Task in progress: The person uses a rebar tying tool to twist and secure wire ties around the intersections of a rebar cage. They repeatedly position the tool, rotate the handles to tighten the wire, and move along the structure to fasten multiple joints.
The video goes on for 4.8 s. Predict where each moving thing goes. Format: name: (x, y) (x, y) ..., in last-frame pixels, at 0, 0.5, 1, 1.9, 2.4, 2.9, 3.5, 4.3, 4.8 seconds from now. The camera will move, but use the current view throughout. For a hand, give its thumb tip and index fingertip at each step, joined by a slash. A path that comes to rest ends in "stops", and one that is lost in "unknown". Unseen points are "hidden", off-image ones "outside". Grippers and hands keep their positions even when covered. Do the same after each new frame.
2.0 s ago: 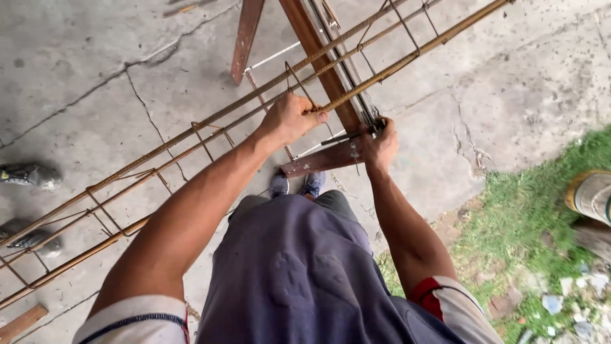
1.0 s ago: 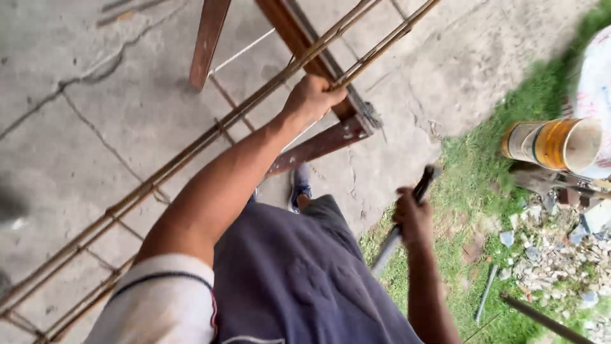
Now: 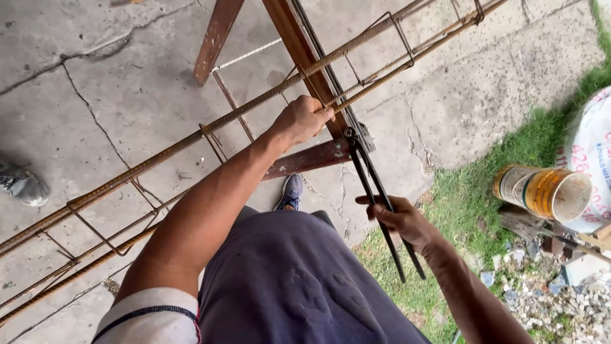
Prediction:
long black tying pincers: (380, 199) (376, 191) (378, 187) (379, 189) (379, 191) (377, 193) (392, 173) (381, 172) (376, 198)
left hand: (331, 113)/(326, 125) (335, 107)/(330, 120) (343, 109)/(336, 123) (336, 111)/(328, 128) (334, 112)/(326, 128) (335, 111)/(327, 127) (335, 111)/(330, 129) (355, 103)/(360, 125) (351, 109)/(353, 137)
right hand: (375, 208)/(366, 204) (373, 204)/(362, 192) (372, 201)/(363, 190) (374, 200)/(368, 201) (370, 201)/(361, 199) (368, 199)/(367, 215) (393, 183)/(398, 190) (389, 193)/(399, 194) (412, 231)/(401, 232)

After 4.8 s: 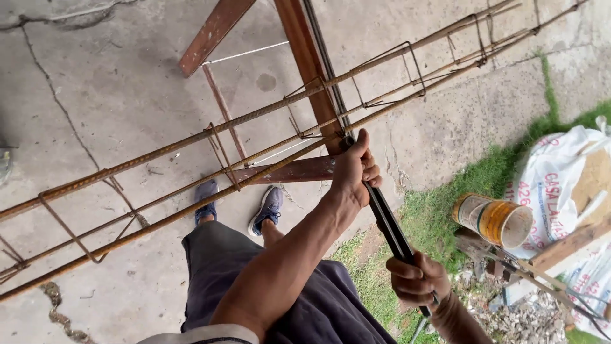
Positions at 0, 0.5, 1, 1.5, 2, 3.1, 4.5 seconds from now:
long black tying pincers: (386, 222) (380, 220) (380, 229) (372, 227) (376, 232) (332, 220) (376, 213)
left hand: (364, 129)/(364, 157) (379, 146)/(373, 162) (373, 145)/(382, 152) (366, 157)/(368, 169) (374, 154)/(374, 159) (353, 141)/(338, 165) (386, 182)/(384, 169)
right hand: (420, 258)/(410, 259) (383, 258)/(370, 251) (395, 283)/(369, 255) (374, 275)/(366, 281) (396, 288)/(367, 260) unknown

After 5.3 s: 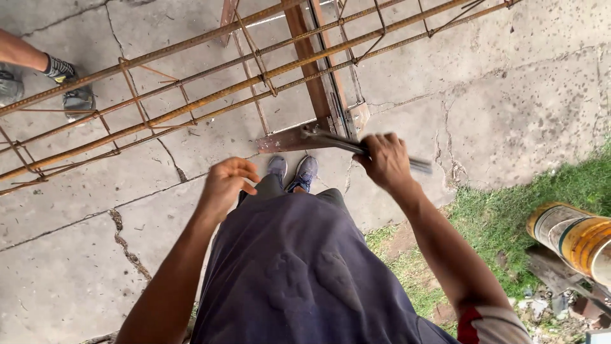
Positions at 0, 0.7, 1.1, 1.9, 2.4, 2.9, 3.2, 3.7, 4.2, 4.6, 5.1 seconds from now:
long black tying pincers: (363, 149) (341, 121) (337, 123) (358, 119) stops
thin tie wire: hidden hidden hidden hidden (411, 114) (377, 104) (358, 111) (359, 100) (412, 68) (405, 59) (380, 33)
left hand: (238, 186)/(254, 168) (258, 141)/(266, 131) (295, 115)/(289, 107) (376, 143)/(368, 142) (408, 115)/(389, 127) (364, 112)/(369, 108) (353, 121)/(360, 122) (357, 120)/(358, 124) (369, 107)/(363, 98) (371, 30)/outside (384, 34)/outside
right hand: (356, 156)/(363, 148) (346, 131)/(343, 118) (358, 134)/(350, 117) (375, 133)/(374, 127) (415, 113)/(420, 107) (399, 92)/(398, 92) (361, 102)/(372, 98) (361, 88)/(366, 76) (400, 74)/(393, 69) (396, 71)/(394, 67) (380, 37)/(380, 39)

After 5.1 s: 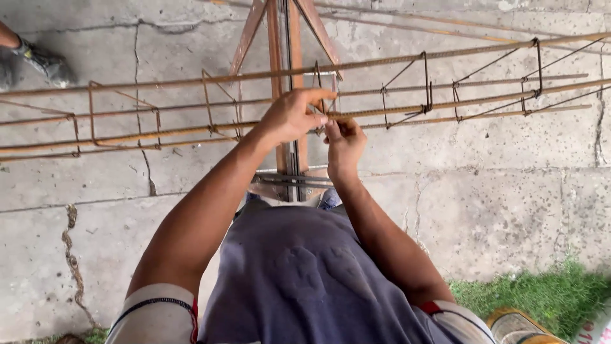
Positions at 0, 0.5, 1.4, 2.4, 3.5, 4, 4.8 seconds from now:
left hand: (322, 117)/(333, 91) (323, 114)/(330, 102) (320, 115)/(326, 110) (324, 117)/(332, 107) (332, 120)/(334, 112) (325, 127)/(315, 110) (318, 136)/(314, 119)
right hand: (328, 116)/(328, 118) (323, 124)/(327, 124) (319, 127)/(321, 132) (324, 124)/(325, 130) (324, 120)/(326, 130) (321, 123)/(323, 130) (326, 110)/(323, 129)

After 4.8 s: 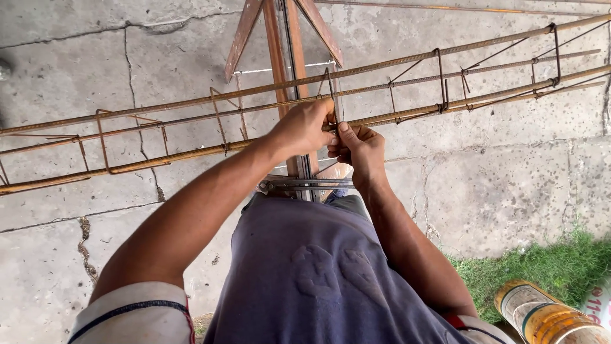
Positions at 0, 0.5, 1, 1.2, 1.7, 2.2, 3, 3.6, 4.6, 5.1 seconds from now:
left hand: (333, 146)/(327, 128) (333, 147)/(328, 130) (330, 145)/(331, 130) (329, 145)/(330, 129) (326, 135)/(326, 127) (337, 133)/(338, 134) (336, 121)/(323, 138) (325, 122)/(327, 109) (330, 113)/(333, 103) (328, 120)/(330, 122)

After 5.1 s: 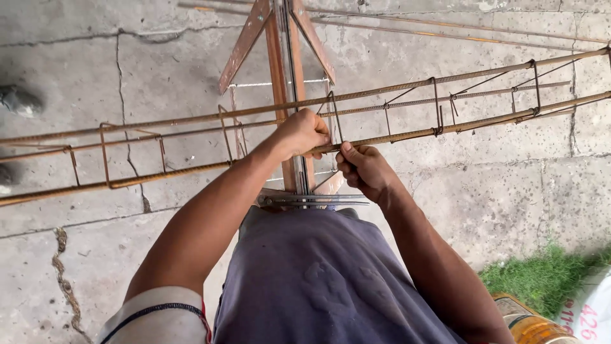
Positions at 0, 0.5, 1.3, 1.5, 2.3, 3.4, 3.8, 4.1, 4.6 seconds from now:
left hand: (331, 139)/(332, 140) (333, 142)/(333, 154) (340, 133)/(339, 149) (341, 132)/(339, 151) (352, 149)/(340, 157) (347, 143)/(341, 149) (353, 139)/(343, 149) stops
right hand: (344, 138)/(340, 159) (344, 142)/(339, 159) (347, 142)/(343, 162) (345, 141)/(341, 162) (346, 149)/(342, 162) (345, 132)/(339, 159) (359, 139)/(344, 163) (349, 129)/(346, 156) (336, 135)/(343, 153)

